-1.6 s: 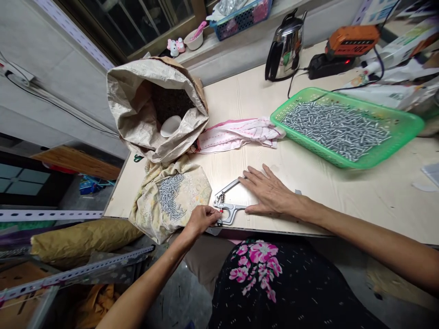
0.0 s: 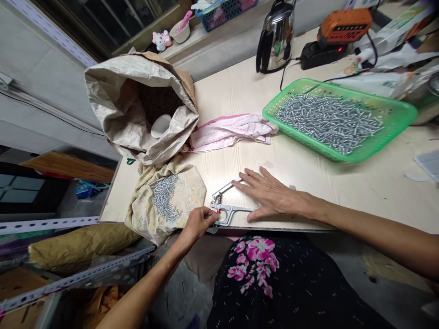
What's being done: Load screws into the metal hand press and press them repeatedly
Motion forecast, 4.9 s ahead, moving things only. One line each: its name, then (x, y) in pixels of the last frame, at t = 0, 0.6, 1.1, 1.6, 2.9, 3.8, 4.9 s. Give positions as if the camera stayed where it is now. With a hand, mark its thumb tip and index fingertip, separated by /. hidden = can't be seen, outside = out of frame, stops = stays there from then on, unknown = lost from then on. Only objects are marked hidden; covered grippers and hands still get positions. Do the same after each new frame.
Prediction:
metal hand press pliers: (228, 204) (240, 201) (244, 194) (223, 199) (209, 204) stops
left hand: (219, 215)/(216, 221) (244, 214)/(245, 191) (249, 197)/(243, 198) (263, 230)/(260, 206) (171, 205)/(173, 208) (171, 203)/(175, 202) (165, 203)/(168, 201)
right hand: (247, 221)/(234, 182) (249, 217)/(242, 187) (251, 195)/(253, 200) (251, 176)/(254, 177) (272, 146)/(270, 140) (175, 199)/(174, 201) (175, 195)/(173, 194)

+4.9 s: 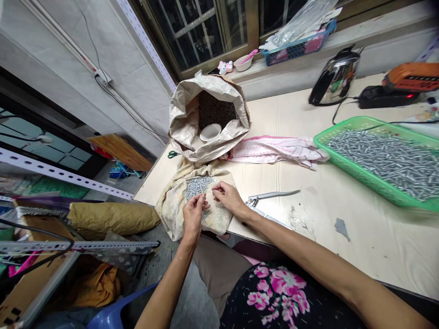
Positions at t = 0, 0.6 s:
small silver screw: (204, 196) (245, 213)
left hand: (206, 196)/(205, 196) (246, 213)/(245, 216)
right hand: (212, 192)/(210, 191) (279, 222)/(280, 227)

